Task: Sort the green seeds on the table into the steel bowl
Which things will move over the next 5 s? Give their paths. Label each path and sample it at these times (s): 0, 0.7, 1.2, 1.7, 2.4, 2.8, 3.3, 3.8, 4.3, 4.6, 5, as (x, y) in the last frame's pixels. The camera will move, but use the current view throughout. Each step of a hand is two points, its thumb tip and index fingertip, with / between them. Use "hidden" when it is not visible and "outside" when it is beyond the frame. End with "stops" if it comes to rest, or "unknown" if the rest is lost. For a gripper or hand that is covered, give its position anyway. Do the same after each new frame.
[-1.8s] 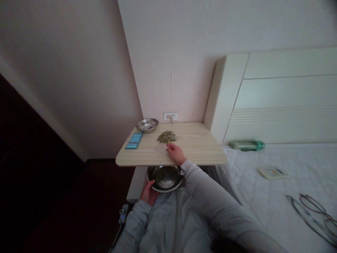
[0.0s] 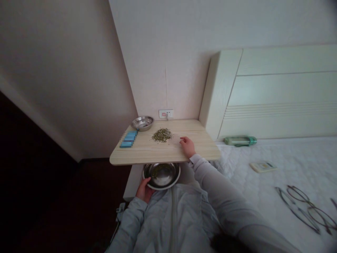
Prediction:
clear plastic scraper: (175, 140) (172, 143) (172, 143) (171, 143) (170, 146) (170, 147) (170, 150) (168, 156) (169, 154) (170, 153) (170, 150)
right hand: (182, 142)/(180, 139) (180, 144)/(178, 142) (180, 144)/(178, 142) (180, 145)/(177, 143) (179, 147)/(176, 145) (179, 147)/(176, 145) (178, 150)/(175, 148) (177, 156)/(174, 155) (178, 153)/(175, 152) (178, 152)/(175, 151) (180, 151)/(177, 149)

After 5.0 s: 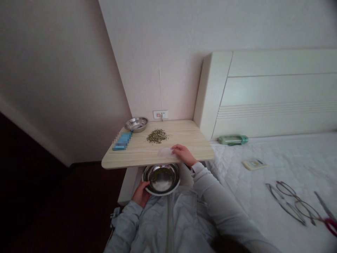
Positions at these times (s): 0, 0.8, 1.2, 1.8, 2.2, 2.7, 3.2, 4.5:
clear plastic scraper: (165, 152) (166, 149) (168, 148) (167, 148) (167, 147) (168, 140) (166, 140) (165, 144)
right hand: (175, 152)/(172, 151) (176, 151)/(173, 150) (177, 149)/(174, 147) (177, 149)/(174, 147) (176, 149)/(174, 147) (174, 141)/(172, 139) (173, 143)/(171, 140) (172, 144)/(169, 141)

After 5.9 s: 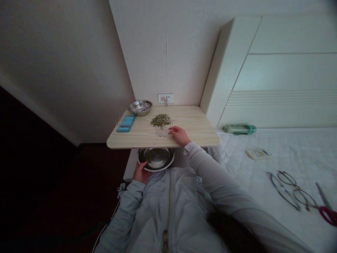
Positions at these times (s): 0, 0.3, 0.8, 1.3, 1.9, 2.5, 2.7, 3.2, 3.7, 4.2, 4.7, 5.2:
clear plastic scraper: (163, 131) (162, 134) (160, 139) (164, 133) (164, 132) (164, 132) (163, 132) (163, 133) (164, 134) stops

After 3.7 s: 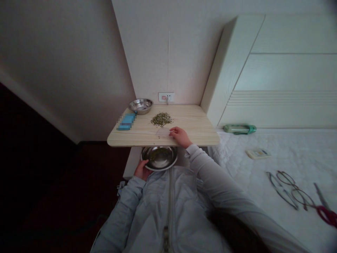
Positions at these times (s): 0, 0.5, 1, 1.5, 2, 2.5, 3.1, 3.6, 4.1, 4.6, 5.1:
clear plastic scraper: (164, 132) (163, 133) (163, 133) (163, 134) (165, 136) (165, 137) (164, 138) (161, 139) (161, 139) (166, 130) (168, 120)
right hand: (171, 134)/(169, 132) (171, 134)/(169, 132) (171, 133)/(170, 131) (171, 134)/(169, 133) (173, 133)/(171, 133) (173, 134)/(171, 134) (172, 135)/(170, 134) (170, 137)/(168, 136) (169, 137)/(167, 135) (174, 130)/(172, 129) (173, 123)/(172, 122)

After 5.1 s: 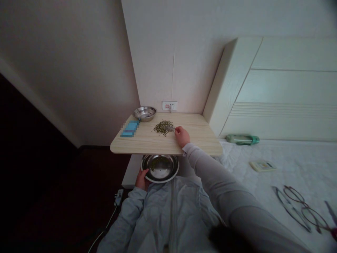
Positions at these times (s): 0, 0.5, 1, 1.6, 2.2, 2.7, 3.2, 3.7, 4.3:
clear plastic scraper: (171, 129) (171, 128) (170, 131) (166, 136) (183, 134) (176, 135) (174, 136) (172, 137) (170, 137)
right hand: (176, 131)/(175, 130) (176, 132)/(174, 132) (174, 135)/(172, 135) (171, 139)/(170, 139) (190, 132)/(190, 131) (183, 136)/(182, 136) (180, 137)/(180, 136) (178, 138)/(177, 137) (176, 138)/(175, 136)

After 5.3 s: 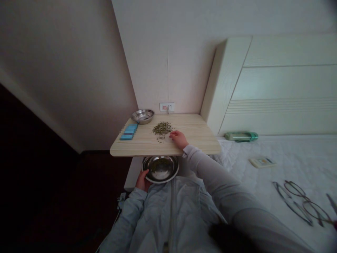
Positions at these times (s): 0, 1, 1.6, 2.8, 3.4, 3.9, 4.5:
clear plastic scraper: (165, 135) (161, 139) (159, 144) (161, 143) (148, 149) (149, 137) (145, 144)
right hand: (170, 136)/(170, 135) (168, 138)/(167, 137) (167, 142)/(166, 141) (170, 141)/(170, 140) (156, 150)/(156, 149) (156, 136)/(155, 136) (155, 144)/(151, 144)

